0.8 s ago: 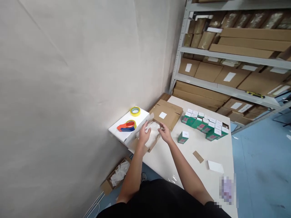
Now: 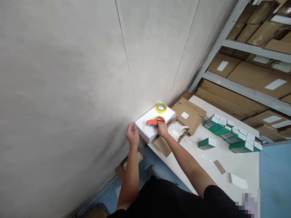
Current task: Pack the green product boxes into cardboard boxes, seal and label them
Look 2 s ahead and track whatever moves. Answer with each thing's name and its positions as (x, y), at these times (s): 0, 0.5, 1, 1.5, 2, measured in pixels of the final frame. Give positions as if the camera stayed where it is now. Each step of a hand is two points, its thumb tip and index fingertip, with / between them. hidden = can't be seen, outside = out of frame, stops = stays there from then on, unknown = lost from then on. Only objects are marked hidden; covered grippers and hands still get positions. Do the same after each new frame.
orange and blue tape dispenser: (156, 122) (190, 132) (228, 172) (235, 208) outside
left hand: (135, 126)/(134, 122) (167, 123)/(166, 118) (222, 146)/(220, 142) (235, 167)/(234, 163) (246, 171)/(243, 165)
right hand: (155, 127)/(155, 124) (188, 138)/(189, 134) (223, 177)/(225, 175) (230, 208)/(230, 205) (241, 213)/(242, 212)

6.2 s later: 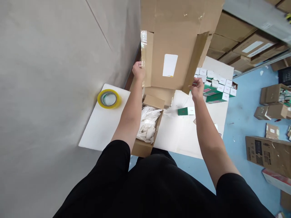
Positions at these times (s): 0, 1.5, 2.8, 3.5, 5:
brown cardboard box with white label: (175, 51) (196, 160) (206, 151) (199, 152) (207, 157)
left hand: (146, 68)/(145, 63) (205, 201)/(197, 188) (188, 133)/(181, 126) (185, 145)/(179, 139) unknown
right hand: (188, 83)/(192, 80) (197, 158)/(195, 152) (224, 169)/(217, 165) (224, 154)/(220, 146) (232, 170)/(222, 155)

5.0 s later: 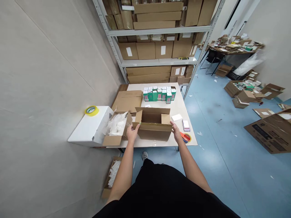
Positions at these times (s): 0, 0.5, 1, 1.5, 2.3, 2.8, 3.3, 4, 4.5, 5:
brown cardboard box with white label: (154, 124) (152, 123) (153, 125) (152, 125) (154, 127) (153, 127) (155, 130) (155, 127) (153, 125) (152, 125)
right hand: (172, 124)/(169, 121) (166, 128)/(173, 120) (166, 127)/(174, 119) (165, 127)/(166, 118) (164, 131)/(169, 121) (164, 128)/(168, 119) (166, 135)/(171, 125) (166, 129)/(170, 120) (183, 132)/(186, 127) (181, 139)/(182, 136)

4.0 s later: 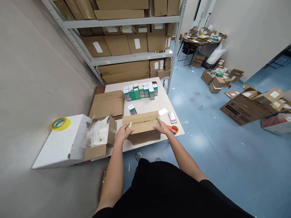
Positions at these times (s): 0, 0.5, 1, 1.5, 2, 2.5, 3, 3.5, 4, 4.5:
orange and blue tape dispenser: (173, 129) (171, 127) (172, 128) (173, 122) (148, 115) (145, 120) (145, 122) (143, 119) (135, 119) (132, 117)
right hand: (153, 128)/(156, 117) (170, 126)/(173, 121) (170, 133)/(170, 130) (171, 126)/(172, 125) (150, 121)/(149, 120) (146, 126)/(145, 123) (146, 127)/(145, 123) (146, 121)/(144, 115) (137, 119)/(136, 114) (134, 116)/(133, 114)

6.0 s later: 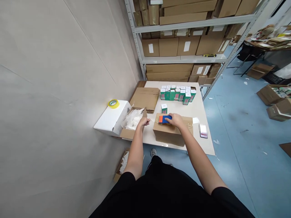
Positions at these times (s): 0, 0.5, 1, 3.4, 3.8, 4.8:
orange and blue tape dispenser: (165, 119) (165, 120) (164, 120) (201, 133) (201, 139) (201, 143)
left hand: (153, 119)/(149, 121) (158, 121)/(156, 123) (156, 125)/(155, 114) (156, 125)/(158, 114) (154, 124)/(158, 114) (161, 118)/(157, 113)
right hand: (166, 119)/(168, 117) (166, 119)/(168, 117) (164, 118)/(167, 116) (199, 138)/(199, 133) (199, 137)/(198, 136) (188, 122)/(188, 123)

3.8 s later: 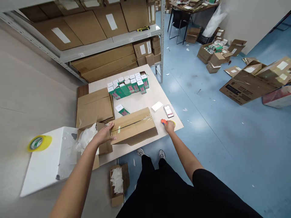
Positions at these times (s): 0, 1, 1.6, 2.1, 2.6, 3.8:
brown cardboard box with white label: (134, 127) (134, 130) (143, 130) (149, 122) (148, 121) (134, 125)
left hand: (114, 138)/(114, 123) (118, 128)/(112, 123) (114, 125)/(114, 122) (130, 128)/(127, 122) (138, 136)/(134, 129) (128, 143)/(120, 134)
right hand: (166, 123)/(165, 121) (148, 117)/(149, 116) (163, 108)/(166, 113) (171, 119)/(171, 122) (165, 125)/(166, 121) (155, 122)/(153, 119)

